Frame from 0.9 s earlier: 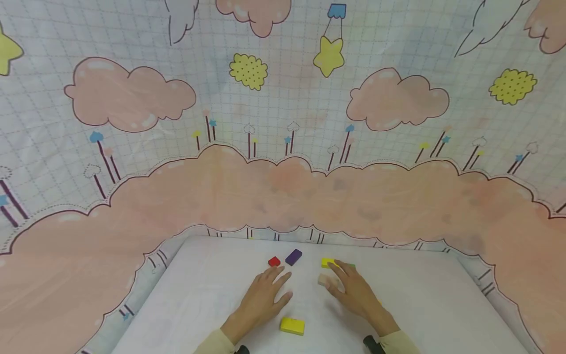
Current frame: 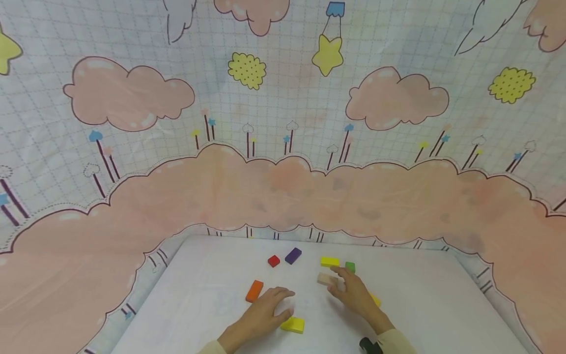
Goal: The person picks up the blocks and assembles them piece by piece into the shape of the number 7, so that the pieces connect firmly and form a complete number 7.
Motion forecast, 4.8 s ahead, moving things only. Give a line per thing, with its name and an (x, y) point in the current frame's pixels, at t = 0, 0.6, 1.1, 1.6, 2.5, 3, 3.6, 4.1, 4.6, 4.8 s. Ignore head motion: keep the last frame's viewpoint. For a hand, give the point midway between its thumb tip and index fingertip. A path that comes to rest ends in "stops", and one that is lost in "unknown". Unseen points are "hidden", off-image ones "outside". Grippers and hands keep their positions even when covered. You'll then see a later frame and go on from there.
yellow rectangular block: (293, 325) (293, 325) (293, 325) (292, 324) (294, 320) (292, 312) (291, 306) (295, 308) (297, 311) (298, 311)
left hand: (289, 302) (288, 318) (288, 322) (286, 324) (286, 320) (284, 314) (285, 309) (289, 312) (291, 315) (293, 316)
right hand: (323, 277) (321, 277) (319, 277) (321, 277) (322, 276) (324, 278) (326, 281) (324, 284) (320, 288) (319, 289)

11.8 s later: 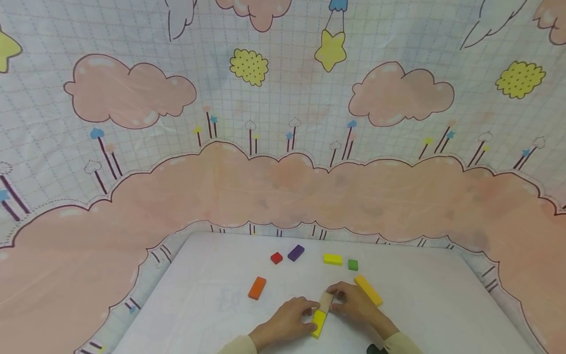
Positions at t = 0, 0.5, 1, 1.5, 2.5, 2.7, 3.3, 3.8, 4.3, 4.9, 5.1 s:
right hand: (323, 300) (323, 298) (326, 291) (334, 283) (356, 283) (359, 284) (363, 287) (361, 287) stops

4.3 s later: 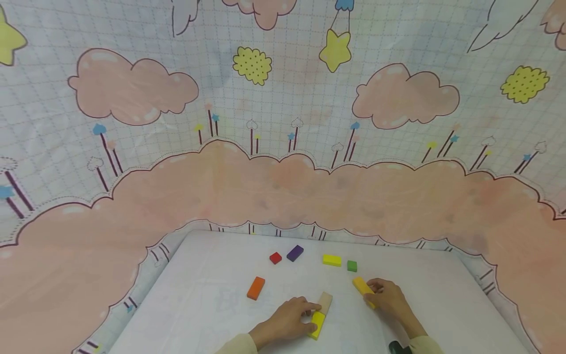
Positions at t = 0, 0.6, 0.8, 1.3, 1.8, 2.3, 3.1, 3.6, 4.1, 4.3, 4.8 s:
long golden-yellow block: (365, 292) (363, 292) (362, 292) (354, 290) (345, 286) (340, 282) (338, 280) stops
right hand: (361, 291) (360, 290) (358, 289) (350, 288) (341, 284) (337, 280) (336, 278) (336, 275) stops

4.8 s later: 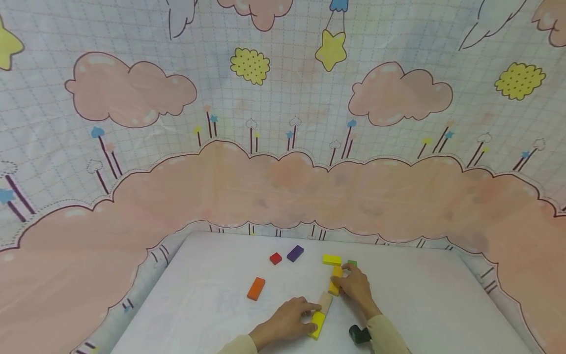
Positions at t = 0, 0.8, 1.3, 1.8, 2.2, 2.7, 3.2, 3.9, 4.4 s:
yellow rectangular block: (317, 325) (317, 325) (317, 325) (317, 325) (317, 325) (317, 325) (316, 321) (316, 326) (310, 338)
plain wooden block: (325, 302) (325, 302) (325, 302) (325, 302) (325, 302) (325, 303) (323, 299) (322, 302) (318, 314)
long golden-yellow block: (336, 280) (334, 278) (333, 278) (333, 278) (332, 279) (332, 282) (330, 277) (329, 281) (327, 290)
right hand: (333, 274) (333, 272) (332, 275) (331, 274) (330, 275) (330, 276) (329, 272) (327, 276) (325, 285)

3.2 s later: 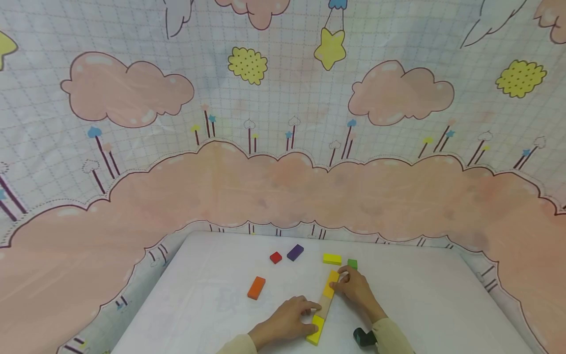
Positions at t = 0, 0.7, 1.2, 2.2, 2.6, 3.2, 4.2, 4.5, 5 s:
yellow rectangular block: (316, 330) (316, 336) (309, 348) (318, 338) stops
plain wooden block: (324, 307) (323, 310) (319, 323) (324, 314) stops
long golden-yellow block: (331, 284) (330, 288) (328, 298) (331, 289) stops
right hand: (329, 279) (328, 282) (325, 292) (330, 276) (328, 284) (331, 277) (336, 258) stops

